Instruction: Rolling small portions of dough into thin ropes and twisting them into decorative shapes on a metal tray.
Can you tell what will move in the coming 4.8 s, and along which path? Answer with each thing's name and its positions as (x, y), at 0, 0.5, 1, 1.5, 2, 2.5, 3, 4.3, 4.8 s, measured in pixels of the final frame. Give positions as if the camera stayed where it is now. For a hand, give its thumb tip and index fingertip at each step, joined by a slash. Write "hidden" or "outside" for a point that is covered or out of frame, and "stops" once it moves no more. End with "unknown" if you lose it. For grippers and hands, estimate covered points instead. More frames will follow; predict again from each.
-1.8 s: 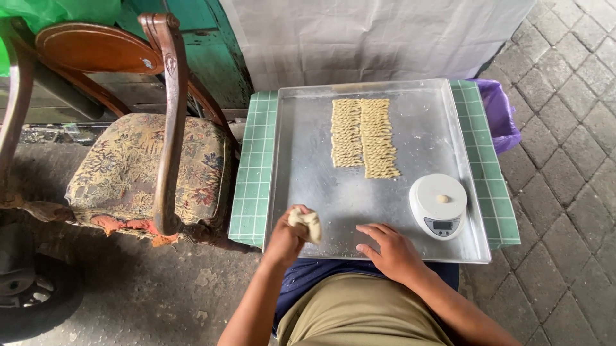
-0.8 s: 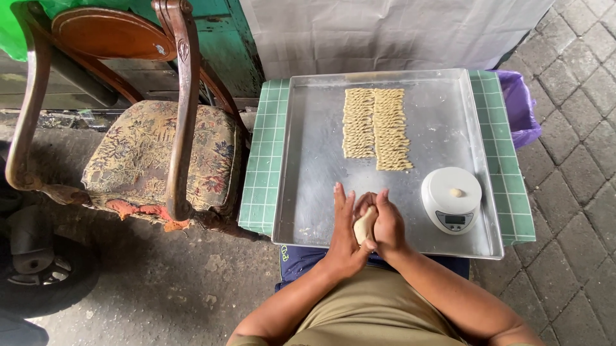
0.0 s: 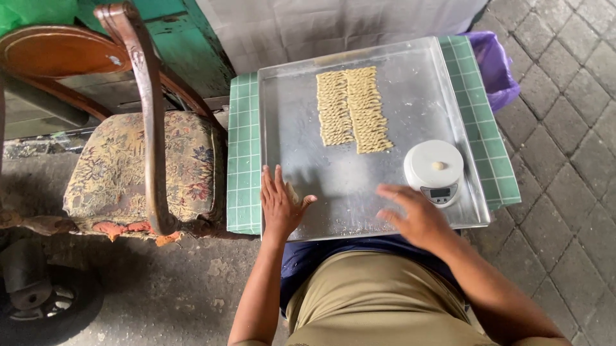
small piece of dough: (439, 165) hidden hidden hidden hidden (370, 195) (434, 167) (435, 172) (435, 172)
left hand: (316, 194)/(277, 168) (308, 195)/(274, 175) (309, 196)/(282, 175) (310, 196)/(283, 174) (312, 196)/(283, 174) (314, 197)/(284, 173) (313, 198)/(283, 174) (313, 199)/(283, 174) (304, 206)/(288, 182)
right hand: (381, 212)/(378, 191) (436, 165)/(430, 163) (366, 196)/(356, 178) (332, 202)/(330, 176) (336, 208)/(334, 181) (375, 196)/(374, 198) (437, 165)/(433, 161) (475, 164)/(474, 160) (416, 180)/(416, 166)

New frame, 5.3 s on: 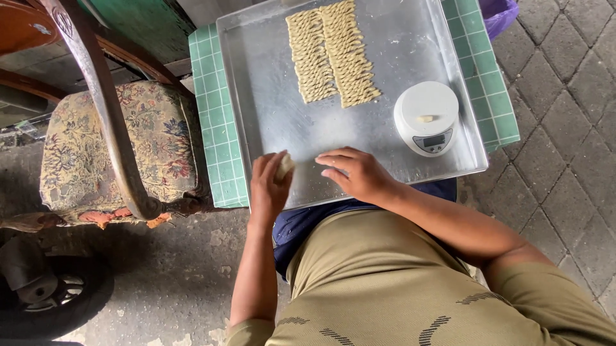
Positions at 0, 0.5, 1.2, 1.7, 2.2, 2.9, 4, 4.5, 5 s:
large lump of dough: (284, 168) (319, 181) (284, 168) (276, 164) (266, 168) stops
small piece of dough: (425, 118) (425, 118) (425, 118) (422, 117) (394, 137) (349, 169) (346, 175) (339, 179) hidden
left hand: (292, 169)/(286, 152) (326, 184)/(321, 165) (292, 172)/(283, 156) (297, 166)/(255, 143) (357, 181)/(353, 164) (347, 170)/(346, 168) (346, 177)/(355, 176) (346, 171)/(357, 179) (347, 173)/(361, 177)
right hand: (323, 169)/(318, 162) (324, 171)/(321, 166) (373, 148)/(368, 149) (425, 119)/(424, 113) (347, 171)/(344, 156) (355, 174)/(344, 150) (345, 176)/(340, 167) (340, 183)/(337, 167) (341, 183)/(339, 174)

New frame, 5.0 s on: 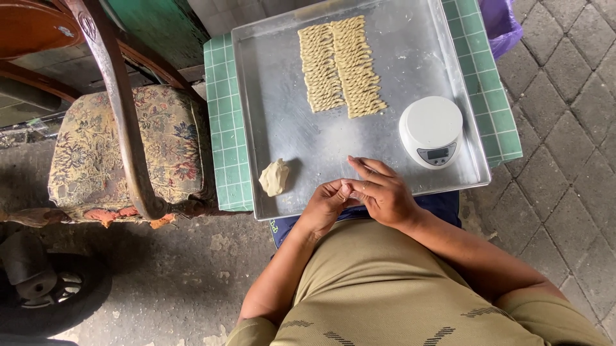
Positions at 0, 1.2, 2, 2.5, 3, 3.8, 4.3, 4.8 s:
left hand: (352, 181)/(365, 185) (354, 189)/(363, 185) (352, 185)/(356, 193) (280, 167)/(264, 152) (285, 167)/(275, 162) stops
right hand: (346, 190)/(344, 182) (354, 188)/(345, 183) (347, 198)/(339, 176) (335, 167)/(323, 148) (291, 160)/(280, 132) (317, 182)/(308, 154) (291, 165)/(282, 139) (288, 161)/(279, 134)

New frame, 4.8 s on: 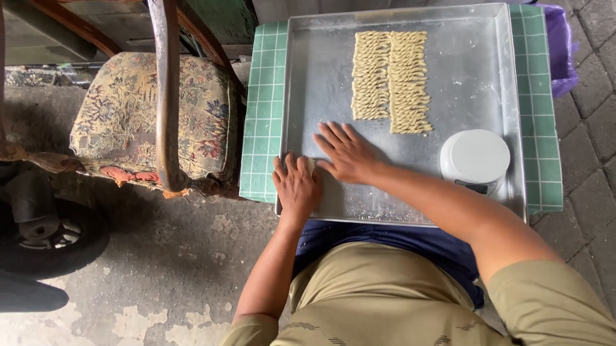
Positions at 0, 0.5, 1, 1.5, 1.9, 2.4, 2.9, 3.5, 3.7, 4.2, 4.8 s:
small piece of dough: hidden (350, 166) (365, 173) (374, 172) (373, 173) (367, 158) (369, 153) (373, 158) (371, 167) stops
left hand: (315, 172)/(306, 165) (316, 171)/(300, 146) (356, 191)/(348, 166) (351, 193)/(340, 164) (349, 193)/(339, 164) (371, 196)/(362, 163) (365, 184)/(362, 155) (360, 183)/(363, 160) (365, 195)/(364, 167) stops
right hand: (321, 164)/(317, 135) (355, 163)/(357, 158) (371, 194)/(367, 170) (368, 201)/(369, 172) (371, 199)/(369, 170) (379, 170)/(372, 146) (375, 174)/(372, 150) (382, 185)/(380, 159) (385, 189)/(381, 163) (387, 193)/(376, 163) (387, 193)/(382, 165)

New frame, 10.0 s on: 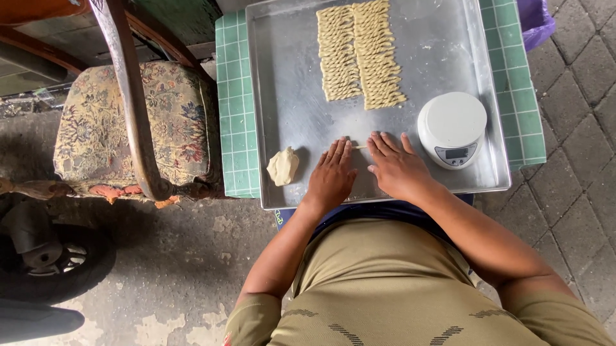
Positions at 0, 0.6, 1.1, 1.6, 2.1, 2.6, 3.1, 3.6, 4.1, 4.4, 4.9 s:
small piece of dough: (359, 147) (361, 152) (361, 151) (360, 152) (360, 151) (360, 160) (357, 159) (358, 164) (367, 168) stops
left hand: (356, 175)/(349, 146) (357, 179)/(348, 152) (360, 180)/(348, 154) (358, 182)/(345, 155) (358, 182)/(345, 156) (341, 179)/(335, 153) (336, 168)/(336, 165) (357, 172)/(354, 157) (362, 164)/(361, 159) (362, 162)/(361, 159) (355, 179)/(354, 179)
right hand: (370, 167)/(369, 143) (371, 173)/(372, 149) (372, 174)/(373, 149) (372, 173)/(374, 149) (372, 170)/(374, 146) (386, 168)/(382, 148) (385, 156)/(386, 155) (368, 167)/(366, 166) (371, 176)/(369, 171) (379, 171)/(377, 166) (376, 174)/(375, 167)

